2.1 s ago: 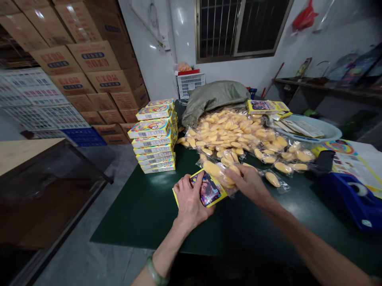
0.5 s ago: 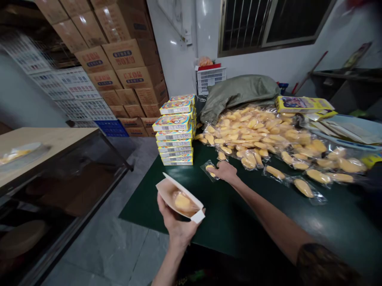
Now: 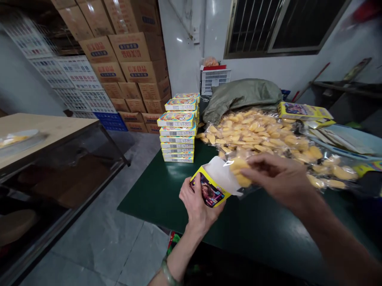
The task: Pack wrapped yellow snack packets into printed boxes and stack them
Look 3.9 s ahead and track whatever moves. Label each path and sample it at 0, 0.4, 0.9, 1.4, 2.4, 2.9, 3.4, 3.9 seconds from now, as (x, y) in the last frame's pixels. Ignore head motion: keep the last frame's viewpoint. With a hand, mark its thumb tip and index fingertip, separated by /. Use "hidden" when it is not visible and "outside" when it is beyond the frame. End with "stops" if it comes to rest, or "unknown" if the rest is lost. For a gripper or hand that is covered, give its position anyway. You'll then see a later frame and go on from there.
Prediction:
yellow printed box with dark picture panel: (211, 187) (214, 189) (204, 205) (209, 206) (210, 207) (208, 207) (208, 207) (212, 203)
wrapped yellow snack packet: (240, 171) (229, 180) (217, 190) (207, 199) hidden hidden hidden hidden
left hand: (221, 198)/(198, 174) (228, 201)/(200, 180) (194, 186)/(186, 180) (186, 202)/(182, 183) (197, 193)/(196, 187) (194, 201)/(196, 199) (217, 212)/(214, 197) (211, 201)/(213, 195)
right hand: (243, 167)/(246, 166) (219, 183)/(218, 189) (244, 186)/(242, 177) (222, 192)/(222, 186) (226, 198)/(222, 193) (224, 203)/(220, 205) (222, 199)/(226, 210) (224, 208)/(228, 196)

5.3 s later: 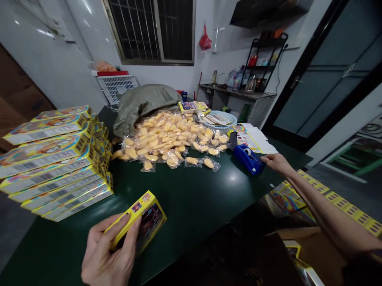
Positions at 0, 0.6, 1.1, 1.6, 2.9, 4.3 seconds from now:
left hand: (138, 220)/(130, 216) (138, 219)/(128, 215) (134, 224)/(130, 221) (133, 234)/(125, 233) (127, 241)/(132, 219) unknown
right hand: (261, 157)/(263, 159) (262, 161)/(268, 167) (251, 180)/(254, 184) (142, 234)/(157, 188) (127, 238)/(149, 203) (162, 246)/(158, 238)

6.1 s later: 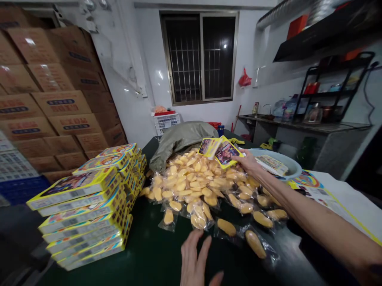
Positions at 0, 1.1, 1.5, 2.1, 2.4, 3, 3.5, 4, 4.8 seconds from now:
colorful cartoon-face box: (227, 153) outside outside outside outside outside outside outside outside
bunch of wrapped yellow snacks: hidden (261, 220) (253, 220) (254, 224) outside outside outside outside outside
left hand: (207, 256)/(207, 232) outside/(173, 281) outside outside/(157, 285) outside outside outside outside outside
right hand: (228, 157)/(236, 152) (255, 222)/(261, 220) (251, 224)/(258, 223) (259, 236)/(263, 226) outside outside outside outside outside

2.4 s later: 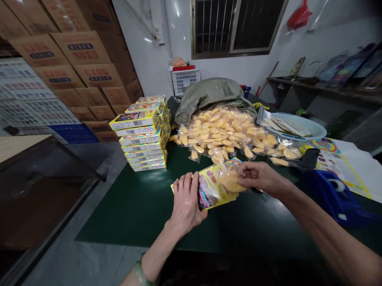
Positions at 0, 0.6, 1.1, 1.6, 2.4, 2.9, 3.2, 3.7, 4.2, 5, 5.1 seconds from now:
colorful cartoon-face box: (209, 188) (197, 222) (196, 219) (184, 217) (184, 203) (172, 203) (168, 201) (198, 205) (194, 209) (169, 211) (165, 210)
bunch of wrapped yellow snacks: (232, 178) (228, 182) (218, 194) (207, 188) (193, 183) hidden hidden hidden hidden hidden hidden
wrapped yellow snack packet: (258, 181) (258, 181) (258, 181) (258, 181) (258, 181) (258, 181) (261, 182) (270, 183) (202, 184) (175, 194) (173, 189)
left hand: (201, 205)/(197, 174) (186, 219)/(200, 212) (181, 216)/(203, 205) (193, 214)/(197, 201) (176, 207)/(185, 181) (167, 197)/(168, 183) (158, 194)/(159, 187) (191, 199)/(188, 179) (192, 205)/(186, 183) (156, 203)/(151, 187) (152, 200)/(150, 185)
right hand: (244, 179)/(245, 173) (236, 183)/(239, 181) (227, 190)/(217, 189) (215, 184)/(205, 183) (200, 187)/(198, 190) (174, 221)/(161, 203) (247, 183)/(251, 177) (264, 186)/(261, 181) (196, 193)/(196, 200) (190, 162)/(193, 155) (191, 156)/(192, 155)

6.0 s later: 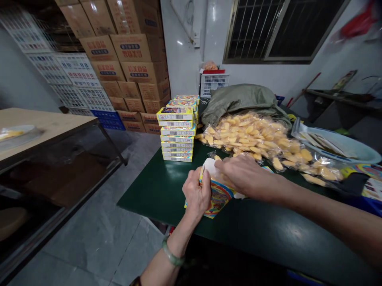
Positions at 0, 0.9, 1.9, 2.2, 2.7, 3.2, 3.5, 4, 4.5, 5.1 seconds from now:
colorful cartoon-face box: (216, 193) (208, 196) (206, 195) (207, 196) (209, 195) (207, 194) (207, 195) (205, 194) (210, 184) (216, 184)
left hand: (205, 172)/(208, 172) (198, 177)/(202, 172) (198, 186)/(197, 184) (196, 186)/(196, 185) (196, 184)/(197, 186) (198, 183)/(198, 180) (198, 183)/(198, 182) (202, 194)/(199, 187) (207, 183)/(205, 176) (214, 183)/(212, 175)
right hand: (224, 175)/(222, 175) (210, 191)/(205, 190) (218, 181)/(215, 173) (220, 183)/(215, 183) (225, 185)/(217, 184) (224, 188)/(218, 185) (223, 190)/(217, 186) (222, 199)/(216, 190) (317, 194)/(316, 189) outside

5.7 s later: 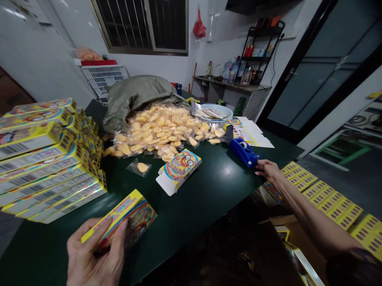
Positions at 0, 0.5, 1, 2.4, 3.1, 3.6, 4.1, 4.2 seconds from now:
colorful cartoon-face box: (129, 221) (132, 221) (130, 224) (135, 220) outside (8, 142) (31, 98) (31, 98)
right hand: (256, 159)/(260, 163) (235, 181)/(236, 183) (132, 229)/(144, 184) (133, 237)/(144, 214) (137, 248)/(141, 230) unknown

